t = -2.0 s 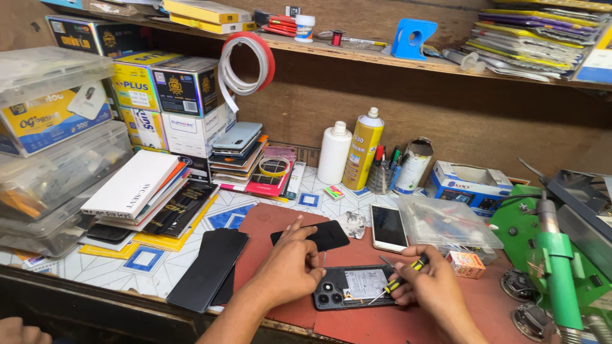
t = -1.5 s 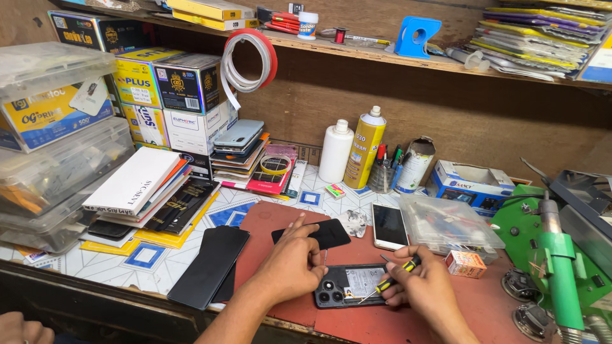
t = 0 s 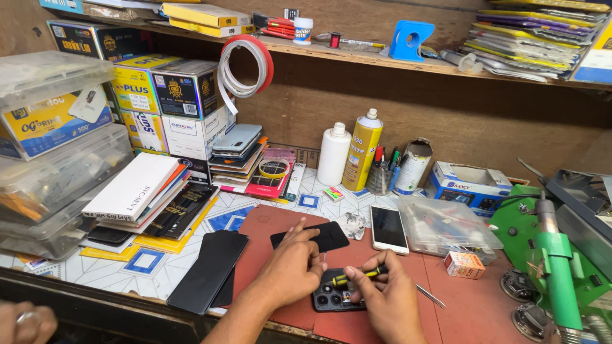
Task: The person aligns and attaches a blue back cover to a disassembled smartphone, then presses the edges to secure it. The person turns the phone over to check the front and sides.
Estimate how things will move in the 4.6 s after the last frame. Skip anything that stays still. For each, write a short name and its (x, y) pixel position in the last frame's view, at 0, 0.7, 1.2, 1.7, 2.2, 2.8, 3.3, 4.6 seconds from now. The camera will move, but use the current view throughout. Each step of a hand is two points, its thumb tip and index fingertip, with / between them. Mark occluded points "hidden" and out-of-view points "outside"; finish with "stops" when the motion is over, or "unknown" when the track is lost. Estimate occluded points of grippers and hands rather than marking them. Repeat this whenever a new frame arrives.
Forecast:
yellow and black screwdriver: (356, 276) (361, 266) (415, 255) (423, 256) (422, 266) (416, 272) (418, 272) (382, 274)
left hand: (323, 265)/(313, 269) (326, 272)/(310, 273) (346, 295)/(313, 272) (347, 312)/(318, 272) (349, 313)/(319, 272) (349, 313)/(319, 272) (349, 313)/(319, 272) (328, 258)/(311, 269)
right hand: (350, 269)/(364, 269) (353, 257)/(373, 262) (414, 249)/(426, 226) (412, 247)/(429, 221) (414, 247)/(431, 229) (410, 252)/(424, 237) (409, 252)/(424, 240) (374, 258)/(386, 244)

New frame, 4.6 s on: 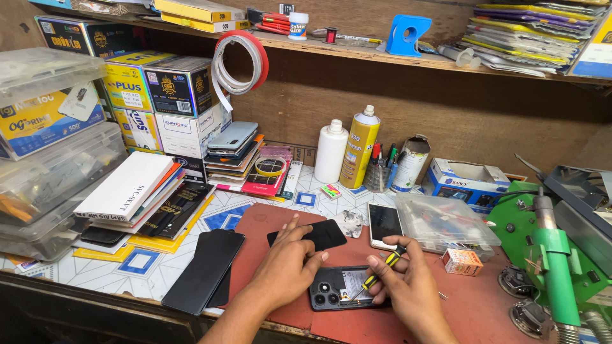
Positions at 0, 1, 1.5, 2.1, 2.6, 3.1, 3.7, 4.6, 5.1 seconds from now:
yellow and black screwdriver: (380, 271) (385, 259) (394, 255) (412, 253) (432, 249) (405, 271) (381, 269) (375, 272) (350, 275)
left hand: (325, 256)/(309, 268) (329, 271)/(308, 270) (322, 264)/(310, 268) stops
right hand: (372, 255)/(384, 241) (392, 250)/(400, 230) (398, 252)/(412, 233) (410, 251)/(427, 233) (416, 249)/(433, 227) (404, 259)/(413, 235) (379, 263)/(388, 233) (376, 268)/(382, 241) (353, 273)/(361, 243)

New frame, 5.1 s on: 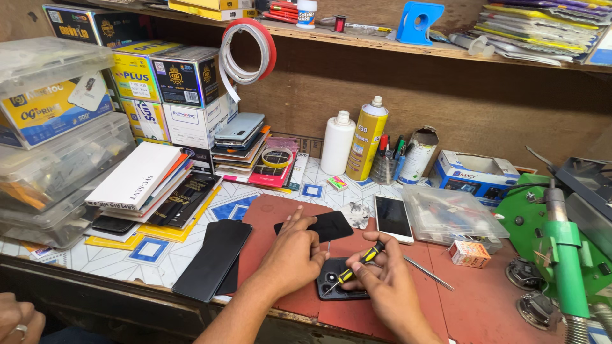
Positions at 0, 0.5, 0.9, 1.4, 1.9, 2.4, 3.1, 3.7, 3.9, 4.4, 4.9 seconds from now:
yellow and black screwdriver: (356, 267) (360, 261) (362, 255) (360, 255) (357, 256) (412, 243) (412, 239) (386, 247) (398, 240) (417, 242) (444, 241)
disassembled black smartphone: (344, 281) (344, 281) (344, 281) (344, 281) (344, 281) (344, 281) (344, 281) (344, 281) (344, 281) (376, 277) (379, 274)
left hand: (325, 255)/(312, 259) (326, 238)/(314, 254) (325, 234)/(316, 250) (324, 234)/(314, 253) (324, 235)/(315, 252) (328, 240)/(316, 256) (329, 239)/(333, 235) (340, 250)/(337, 248) (332, 243)/(328, 243) (389, 310)/(373, 255) (369, 307)/(377, 252)
right hand: (358, 265)/(367, 235) (358, 261)/(373, 247) (361, 256)/(376, 247) (358, 256)/(373, 247) (354, 256)/(371, 251) (406, 242)/(429, 228) (408, 236)/(427, 224) (384, 242)/(397, 231) (396, 240)/(413, 224) (413, 237)/(433, 229) (444, 234)/(466, 230)

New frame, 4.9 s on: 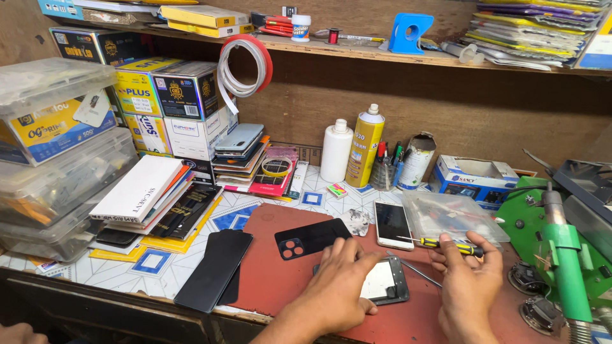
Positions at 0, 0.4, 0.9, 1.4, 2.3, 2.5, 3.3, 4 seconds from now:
yellow and black screwdriver: (447, 246) (454, 255) (407, 256) (376, 268) (392, 257) (381, 265) (378, 270) (404, 282)
disassembled black smartphone: (375, 281) (371, 269) (357, 254) (342, 250) (357, 243) (350, 241) (354, 239) (339, 224)
left hand: (372, 314)/(378, 258) (373, 253)/(360, 254) (364, 233)/(353, 239) (332, 227)/(336, 218) (335, 251)/(339, 241) (326, 268)/(329, 251) (343, 275)/(333, 257) (303, 223)/(310, 218)
right hand: (445, 238)/(468, 235) (467, 249)/(482, 235) (386, 248)/(382, 248) (353, 264)/(356, 254) (376, 264)/(383, 239) (363, 271)/(378, 229) (354, 277)/(374, 234) (406, 242)/(395, 265)

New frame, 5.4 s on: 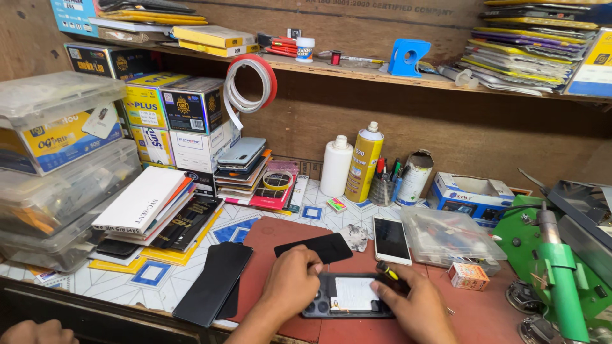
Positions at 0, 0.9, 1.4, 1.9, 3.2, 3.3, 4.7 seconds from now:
yellow and black screwdriver: (390, 273) (409, 271) (412, 267) (427, 263) (436, 257) (434, 257) (400, 272)
blue phone back cover: (318, 247) (318, 251) (312, 241) (354, 272) (383, 261) (382, 260) (356, 239)
left hand: (316, 268)/(316, 269) (312, 268)/(302, 237) (301, 254)/(302, 228) (326, 254)/(321, 242) (339, 270)/(335, 271) (341, 272)/(336, 277) (354, 283)/(344, 285)
right hand: (376, 284)/(389, 270) (395, 273)/(397, 268) (398, 267)/(399, 260) (407, 256)/(402, 249) (415, 256)/(416, 258) (414, 257)/(414, 260) (378, 268)/(380, 278)

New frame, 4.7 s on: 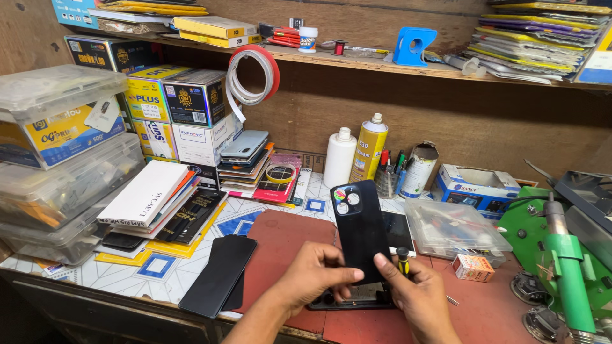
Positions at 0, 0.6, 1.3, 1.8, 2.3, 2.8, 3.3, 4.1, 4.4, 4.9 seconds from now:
yellow and black screwdriver: (404, 264) (415, 260) (416, 262) (426, 259) (421, 259) (419, 261) (412, 266) (408, 267) (407, 267) (414, 262)
blue phone back cover: (361, 231) (367, 255) (377, 245) (386, 243) (380, 247) (380, 243) (371, 247) stops
left hand: (358, 275)/(348, 277) (342, 259)/(336, 269) (358, 274)/(355, 278) (330, 246)/(330, 244) (348, 272)/(337, 274) (340, 264)/(334, 266) (340, 269)/(345, 258) (346, 267)/(342, 257) (346, 269)/(347, 252) (344, 263)/(340, 247)
right hand: (382, 260)/(383, 270) (386, 260)/(390, 270) (391, 259)/(391, 276) (399, 255)/(398, 274) (397, 256)/(400, 274) (392, 260)/(394, 279) (382, 265)/(387, 277) (380, 267)/(385, 277) (379, 268)/(384, 278) (383, 265)/(385, 271)

